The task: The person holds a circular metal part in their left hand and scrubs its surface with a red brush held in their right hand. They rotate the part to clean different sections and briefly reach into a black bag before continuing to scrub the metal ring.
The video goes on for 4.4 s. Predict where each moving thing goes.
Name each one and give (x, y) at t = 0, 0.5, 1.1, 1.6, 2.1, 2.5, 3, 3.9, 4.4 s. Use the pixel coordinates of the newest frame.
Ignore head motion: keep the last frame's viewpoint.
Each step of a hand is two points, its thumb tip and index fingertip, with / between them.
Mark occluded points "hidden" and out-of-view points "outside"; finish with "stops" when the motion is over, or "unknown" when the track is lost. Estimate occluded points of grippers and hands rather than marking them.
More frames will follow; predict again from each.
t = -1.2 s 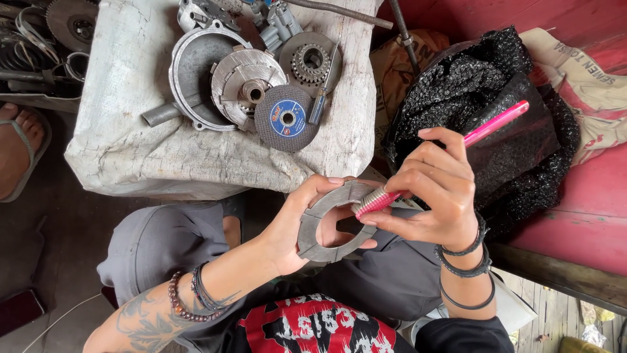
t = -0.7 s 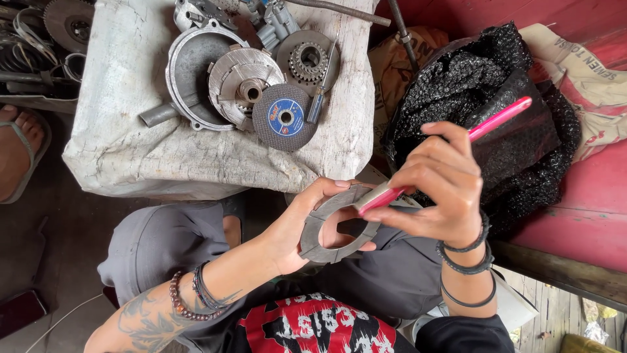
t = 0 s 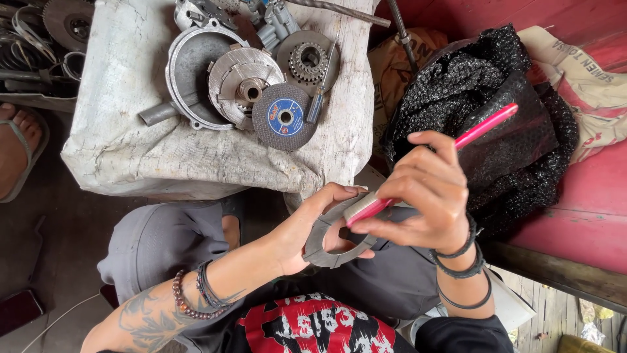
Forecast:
grey metal clutch ring: (341, 231) (341, 234) (341, 230) (343, 225) (333, 202) (317, 173) (318, 164) (316, 125) (277, 137)
pink-red toothbrush: (433, 160) (421, 168) (447, 157) (455, 152) (452, 154) (450, 159) (463, 164) (425, 146) (352, 194)
left hand: (356, 192)/(375, 200) (357, 190)/(371, 202) (354, 195)/(374, 199) (351, 186)/(380, 190) (310, 156)/(376, 162) (285, 154)/(339, 118) (276, 135)/(320, 107) (260, 91)/(335, 42) (202, 134)/(278, 40)
right hand: (351, 227)/(381, 197) (335, 233)/(369, 208) (345, 215)/(386, 190) (357, 197)/(397, 177) (368, 190)/(404, 174) (358, 203)/(398, 187) (456, 140)/(415, 146) (403, 127)/(393, 108) (322, 176)/(321, 155)

